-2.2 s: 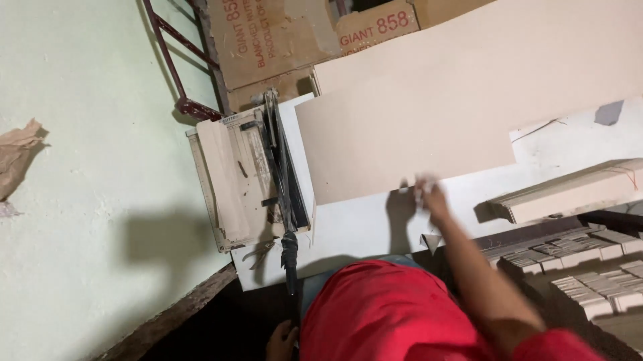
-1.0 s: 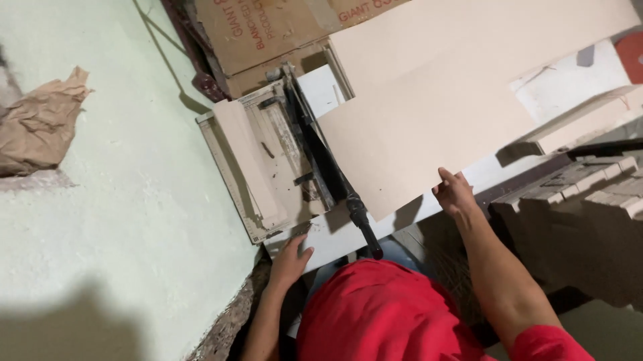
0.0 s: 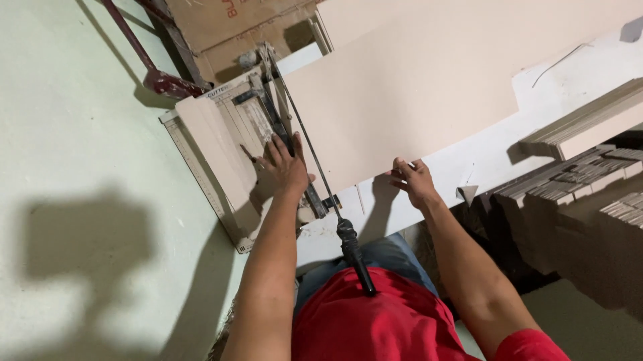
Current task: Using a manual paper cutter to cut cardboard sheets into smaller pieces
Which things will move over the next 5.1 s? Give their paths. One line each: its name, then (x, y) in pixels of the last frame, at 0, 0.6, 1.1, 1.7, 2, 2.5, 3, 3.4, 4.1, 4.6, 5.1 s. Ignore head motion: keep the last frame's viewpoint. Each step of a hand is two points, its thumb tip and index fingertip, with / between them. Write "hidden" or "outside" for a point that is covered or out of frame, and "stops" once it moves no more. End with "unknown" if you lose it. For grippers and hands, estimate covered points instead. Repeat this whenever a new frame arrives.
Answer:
beige cardboard sheet: (394, 105) (394, 104) (394, 104) (408, 96) (403, 111) (392, 105) (397, 101) (397, 101) (397, 101) (386, 104) (385, 106)
paper cutter blade arm with black handle: (325, 183) (321, 168) (324, 188) (332, 182) (332, 182) (332, 182) (323, 169) (320, 162) (327, 184) stops
beige cardboard strip: hidden (298, 141) (297, 147) (219, 160) (215, 153) (212, 155) (212, 155) (212, 155) hidden hidden hidden
beige cardboard strip: hidden hidden hidden hidden hidden hidden (301, 138) (301, 138) (224, 157) (220, 158) (216, 155)
left hand: (316, 175)/(294, 135) (317, 178)/(293, 136) (333, 183)/(327, 189) (246, 169)/(194, 154) (240, 165)/(204, 150) (315, 180)/(294, 139) (316, 182)/(296, 140) (317, 181)/(294, 140) (261, 206)/(262, 204) (242, 178)/(208, 153) (320, 187)/(296, 141)
right hand: (395, 159)/(395, 161) (349, 240)/(346, 209) (348, 234)/(352, 207) (398, 155)/(409, 161) (398, 174)/(401, 178) (373, 169)/(373, 178) (347, 238)/(350, 210) (352, 237)/(350, 207) (397, 158)/(405, 165) (380, 172)/(381, 173) (361, 190)/(364, 190)

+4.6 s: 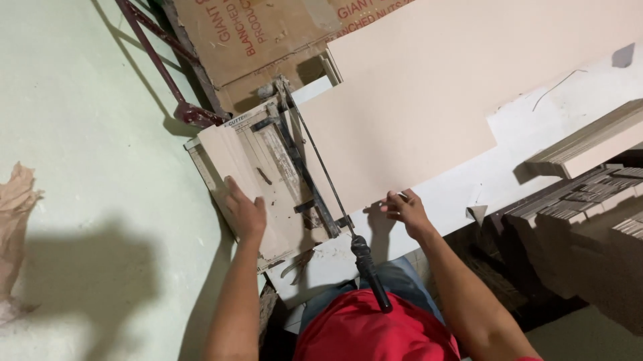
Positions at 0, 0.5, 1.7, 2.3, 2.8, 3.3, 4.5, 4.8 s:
beige cardboard sheet: (394, 128) (393, 130) (393, 130) (396, 150) (391, 136) (388, 132) stops
paper cutter blade arm with black handle: (340, 206) (340, 206) (340, 206) (340, 206) (340, 206) (334, 190) (338, 203) (338, 203)
left hand: (260, 199)/(229, 175) (332, 207)/(310, 164) (290, 229)/(289, 232) (267, 196)/(237, 174) (330, 204)/(310, 166) (329, 204)/(310, 168) (288, 239)/(291, 238) (275, 211)/(241, 181)
right hand: (390, 192)/(390, 194) (372, 209)/(375, 210) (393, 194)/(396, 196) (400, 203)/(403, 209) (384, 191)/(384, 200) (361, 262)/(362, 230) (401, 191)/(408, 196) (411, 193)/(409, 191)

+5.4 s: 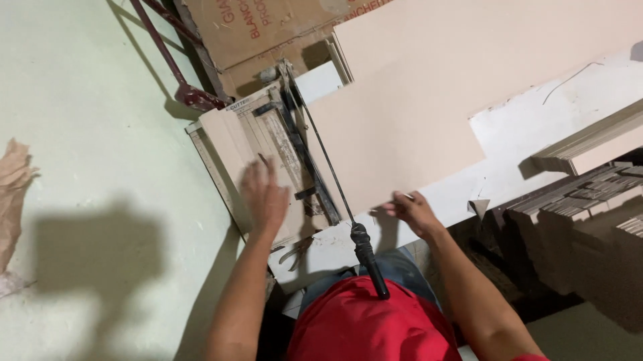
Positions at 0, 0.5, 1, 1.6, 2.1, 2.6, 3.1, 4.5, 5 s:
beige cardboard sheet: (397, 135) (385, 121) (385, 121) (385, 121) (385, 121) (385, 121) (383, 144) (374, 130) (380, 132)
paper cutter blade arm with black handle: (340, 191) (340, 191) (338, 173) (339, 189) (336, 194) stops
beige cardboard strip: hidden hidden (318, 146) (312, 144) (247, 164) (229, 161) (230, 165) (230, 165) hidden
beige cardboard strip: hidden hidden hidden hidden hidden hidden hidden (306, 150) (254, 161)
left hand: (288, 185)/(268, 156) (331, 191)/(309, 154) (330, 191)/(309, 151) (344, 188)/(334, 164) (302, 221)/(306, 223) (274, 210)/(254, 183) (293, 198)/(280, 169) (343, 194)/(336, 190) (280, 209)/(275, 190)
right hand: (397, 190)/(402, 193) (375, 194)/(375, 201) (365, 243)/(363, 214) (353, 256)/(365, 215) (341, 211)/(344, 192) (396, 189)/(406, 189) (395, 197)/(397, 200) (362, 232)/(365, 215) (399, 185)/(400, 190)

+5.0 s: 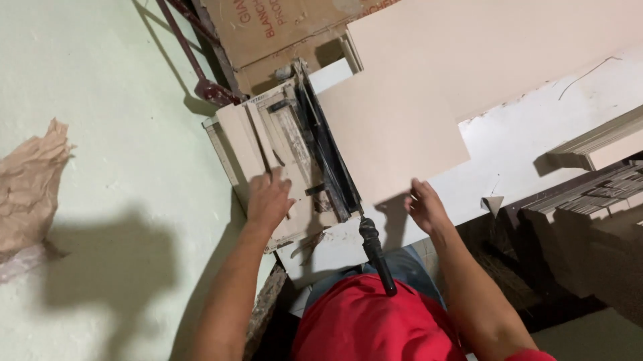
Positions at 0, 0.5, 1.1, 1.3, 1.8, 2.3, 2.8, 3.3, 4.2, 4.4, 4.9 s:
beige cardboard sheet: (394, 128) (382, 126) (381, 126) (381, 126) (381, 126) (385, 127) (371, 130) (374, 128) (374, 128) (374, 128) (369, 140)
paper cutter blade arm with black handle: (350, 189) (350, 189) (348, 176) (346, 170) (351, 188) (351, 188) (351, 188) (348, 174) (351, 187) stops
beige cardboard strip: hidden hidden hidden (328, 144) (318, 157) (256, 159) (252, 156) (252, 156) hidden hidden hidden
beige cardboard strip: hidden hidden hidden hidden hidden hidden hidden hidden (325, 141) (287, 155) (262, 155)
left hand: (294, 202)/(289, 184) (337, 181)/(323, 148) (342, 189)/(323, 146) (341, 187)/(323, 148) (335, 206)/(335, 208) (279, 203)/(280, 198) (343, 183)/(324, 147) (342, 187)/(323, 150) (351, 180)/(350, 177) (324, 205)/(324, 212) (321, 190)/(317, 165)
right hand: (412, 181)/(413, 186) (387, 183)/(387, 183) (362, 253)/(370, 216) (375, 244)/(373, 211) (389, 204)/(389, 201) (407, 177)/(410, 184) (383, 181)/(382, 188) (360, 251)/(369, 217) (381, 211)/(377, 202) (404, 179)/(417, 182) (394, 186)/(395, 190)

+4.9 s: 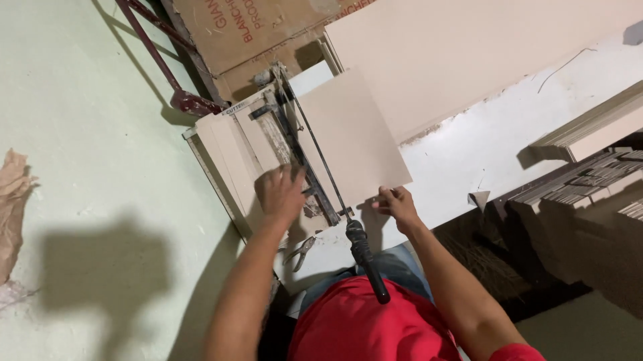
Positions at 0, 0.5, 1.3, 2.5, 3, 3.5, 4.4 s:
beige cardboard sheet: (352, 142) (341, 130) (341, 130) (341, 130) (341, 130) (339, 129) (332, 142)
paper cutter blade arm with black handle: (336, 191) (336, 191) (336, 191) (336, 191) (330, 175) (339, 192) (339, 192)
beige cardboard strip: hidden hidden (306, 149) (229, 167) (229, 167) hidden hidden
beige cardboard strip: hidden hidden hidden hidden (309, 147) (272, 162) (260, 171)
left hand: (306, 196)/(301, 171) (328, 191)/(306, 152) (335, 189)/(332, 180) (330, 191)/(305, 154) (329, 190)/(308, 152) (320, 218)/(319, 218) (259, 192)/(229, 177)
right hand: (380, 187)/(381, 190) (362, 215)/(359, 198) (367, 226)/(369, 210) (353, 215)/(359, 198) (364, 243)/(365, 212) (377, 176)/(389, 161) (376, 179)/(369, 160)

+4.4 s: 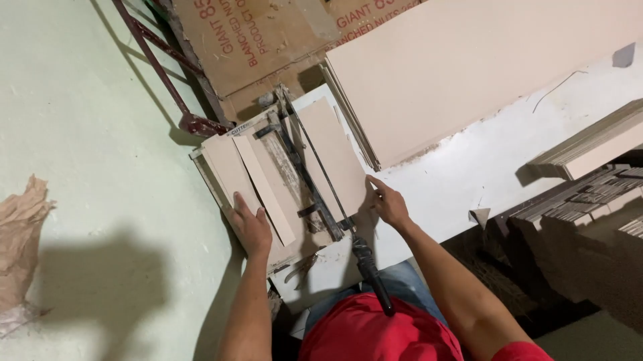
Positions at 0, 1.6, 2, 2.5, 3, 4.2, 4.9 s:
beige cardboard sheet: (334, 160) (338, 159) (336, 152) (338, 154) (328, 171) (334, 155) (325, 146)
beige cardboard strip: hidden (294, 179) (231, 183) (235, 188) (236, 188) (236, 188) hidden
beige cardboard strip: hidden hidden hidden hidden hidden (311, 163) (231, 179)
left hand: (262, 208)/(233, 194) (333, 225)/(332, 226) (279, 215)/(252, 193) (260, 206)/(227, 191) (305, 203)/(286, 174) (332, 200)/(324, 183) (277, 210)/(248, 192)
right hand: (377, 196)/(370, 177) (363, 244)/(365, 224) (361, 203)/(370, 183) (366, 188)/(368, 172) (354, 199)/(354, 191) (353, 275)/(363, 229) (344, 195)/(354, 182)

